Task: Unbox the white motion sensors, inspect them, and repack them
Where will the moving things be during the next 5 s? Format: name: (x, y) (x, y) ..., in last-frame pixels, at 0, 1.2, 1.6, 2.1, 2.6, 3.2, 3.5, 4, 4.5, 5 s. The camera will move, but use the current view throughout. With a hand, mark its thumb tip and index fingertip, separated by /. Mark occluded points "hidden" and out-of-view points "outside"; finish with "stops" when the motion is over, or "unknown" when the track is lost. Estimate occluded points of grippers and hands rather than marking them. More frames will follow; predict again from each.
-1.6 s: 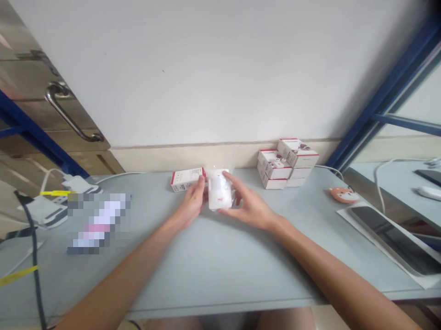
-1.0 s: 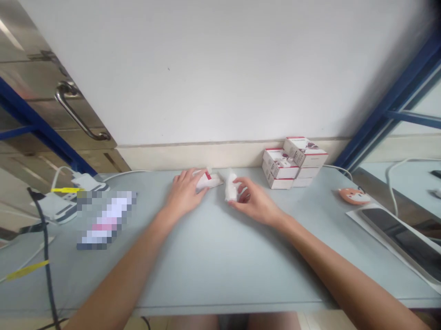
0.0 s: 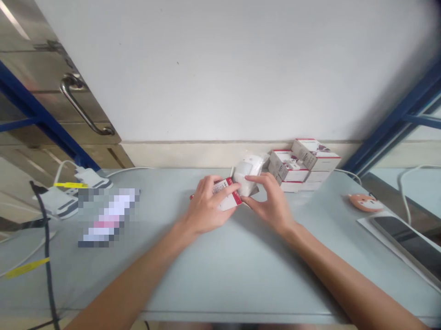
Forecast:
white motion sensor: (247, 174) (233, 178) hidden hidden hidden hidden hidden hidden hidden hidden
white and red cardboard box: (222, 194) (226, 190) (226, 202) (226, 193) (224, 198) (239, 206) stops
white plastic mounting plate: hidden hidden hidden hidden hidden (290, 169) (274, 156) (233, 195) (236, 201) (238, 195)
left hand: (234, 201)/(238, 187) (234, 199)/(227, 174) (234, 207)/(238, 186) (237, 202)/(220, 187) (235, 197)/(216, 191) (245, 207)/(235, 194) (246, 207)/(229, 185) (245, 210)/(230, 196) (247, 212)/(234, 195) (247, 212)/(241, 194)
right hand: (244, 193)/(246, 179) (260, 199)/(241, 183) (258, 208)/(237, 203) (255, 202)/(236, 193) (266, 185)/(254, 168) (287, 168)/(285, 162) (279, 170)/(277, 164) (244, 201)/(233, 196) (247, 198)/(239, 190) (247, 202)/(232, 193)

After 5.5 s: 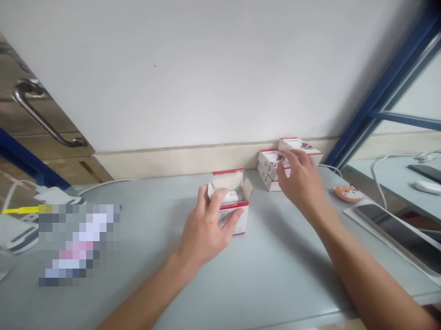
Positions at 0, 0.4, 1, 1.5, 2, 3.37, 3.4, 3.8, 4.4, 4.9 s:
white and red cardboard box: (231, 210) (232, 210) (228, 206) (231, 203) (224, 207) (227, 209) (226, 209) (221, 200) (199, 182) (193, 178)
small white swivel mount: hidden (288, 168) (242, 194) (234, 202) (226, 196) hidden hidden hidden hidden hidden
left hand: (236, 210)/(228, 196) (236, 210)/(229, 197) (234, 207)/(225, 198) (238, 211)/(231, 203) (234, 207)/(219, 190) (233, 208)/(221, 186) (232, 208)/(221, 186) (216, 192)/(205, 184) (187, 187)/(188, 182) (194, 195)/(198, 181)
right hand: (281, 164)/(279, 151) (287, 167)/(281, 157) (242, 198)/(234, 195) (238, 195)/(243, 200) (239, 199)/(237, 196) (240, 194)/(235, 193) (240, 195)/(236, 195) (229, 212)/(227, 184) (202, 206)/(194, 195) (214, 190)/(204, 188)

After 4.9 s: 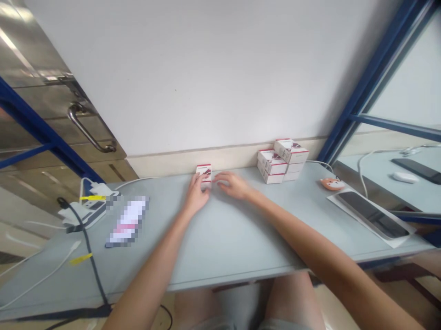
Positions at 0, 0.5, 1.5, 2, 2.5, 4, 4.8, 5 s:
white and red cardboard box: (272, 162) (269, 160) (229, 183) (242, 186) (244, 192) (235, 191) (226, 187) (228, 185)
white plastic mounting plate: hidden hidden hidden hidden hidden hidden (242, 177) (253, 172)
left hand: (205, 188)/(208, 176) (207, 190)/(211, 178) (232, 193)/(219, 179) (237, 203)/(244, 195) (240, 204)/(246, 189) (236, 197)/(222, 177) (230, 193)/(227, 179) (228, 191)/(225, 178)
right hand: (221, 183)/(213, 182) (265, 172)/(266, 156) (236, 182)/(234, 172) (249, 168)/(246, 179) (240, 177)/(237, 176) (249, 174)/(240, 169) (254, 182)/(241, 183) (263, 178)/(255, 176)

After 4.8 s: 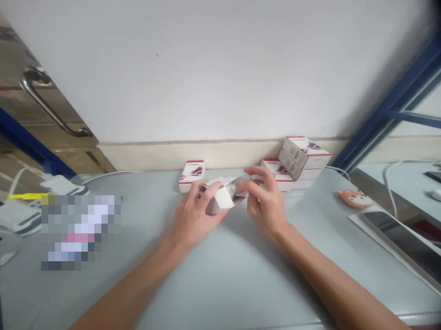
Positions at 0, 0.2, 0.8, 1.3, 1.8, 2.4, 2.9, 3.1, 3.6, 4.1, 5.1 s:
white and red cardboard box: (218, 195) (220, 193) (216, 192) (217, 193) (221, 195) (215, 191) (214, 189) (211, 189) (214, 191) (214, 191) (226, 202)
white plastic mounting plate: (241, 188) (258, 182) (239, 193) stops
small white swivel mount: hidden hidden hidden hidden hidden (237, 187) (244, 179) (252, 183) (246, 187) hidden hidden
left hand: (224, 202)/(220, 185) (221, 199)/(217, 183) (218, 197)/(213, 182) (219, 198)/(216, 182) (220, 200)/(220, 185) (220, 198)/(215, 181) (217, 197)/(210, 178) (214, 195)/(206, 176) (216, 196)/(209, 178) (216, 196)/(210, 178) (217, 206)/(237, 193)
right hand: (257, 192)/(239, 193) (269, 187)/(259, 185) (248, 192)/(238, 179) (240, 198)/(230, 184) (246, 202)/(236, 189) (242, 195)/(239, 189) (248, 184)/(248, 182) (252, 184)/(252, 183) (243, 190)/(242, 186) (244, 193)/(239, 192) (235, 187)/(232, 189)

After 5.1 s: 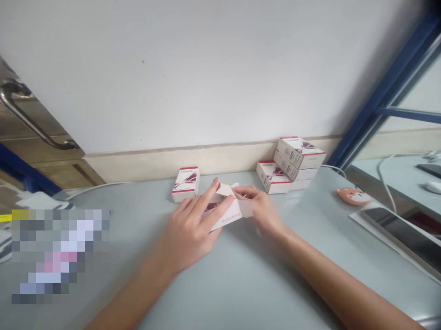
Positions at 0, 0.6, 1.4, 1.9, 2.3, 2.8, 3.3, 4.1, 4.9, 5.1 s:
white and red cardboard box: (222, 210) (212, 200) (224, 176) stops
white motion sensor: hidden (249, 182) (274, 168) (231, 198) (226, 201) (232, 207) (223, 209) (229, 211) (226, 207) (220, 205)
clear plastic bag: hidden (251, 181) (276, 168) (234, 194) (228, 196) (237, 198) (235, 144) (222, 160) (217, 164) (217, 164)
left hand: (212, 215)/(233, 199) (212, 207)/(220, 182) (231, 176)/(236, 165) (223, 200)/(232, 202) (215, 196)/(229, 195) (219, 198)/(230, 200) (218, 199)/(226, 200) (222, 201)/(233, 201) (219, 201)/(225, 194) (217, 201)/(223, 192)
right hand: (231, 193)/(229, 195) (260, 169)/(259, 172) (290, 159)/(284, 158) (247, 178)/(244, 180) (240, 182)/(243, 186) (249, 183)/(250, 189) (257, 104)/(254, 94) (231, 155)/(232, 153) (241, 152)/(230, 162) (243, 179)/(236, 187)

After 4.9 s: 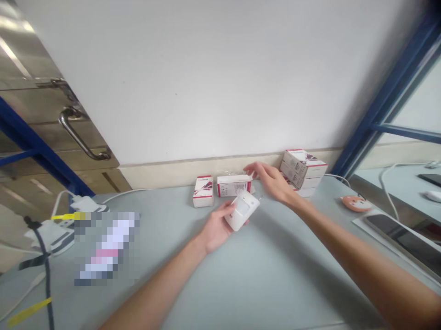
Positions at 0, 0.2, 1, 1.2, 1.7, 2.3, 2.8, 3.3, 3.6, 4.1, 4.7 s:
white motion sensor: (242, 210) (236, 209) (253, 226) (255, 225) (253, 225) (249, 232) (243, 229) stops
left hand: (236, 205)/(240, 199) (235, 205)/(238, 197) (244, 217)/(262, 226) (245, 220)/(261, 223) (243, 214)/(261, 232) (239, 218)/(259, 238) (235, 217)/(253, 229) (234, 222)/(255, 223) (235, 220)/(254, 224) (236, 220)/(256, 222) (236, 220)/(257, 220)
right hand: (255, 164)/(244, 172) (257, 186)/(249, 193) (284, 171)/(279, 175) (292, 164)/(288, 168) (311, 156)/(313, 163) (329, 153)/(339, 155) (328, 148)/(325, 156) (324, 150)/(319, 154) (321, 153)/(324, 153) (322, 153)/(327, 158) (313, 160)/(322, 167)

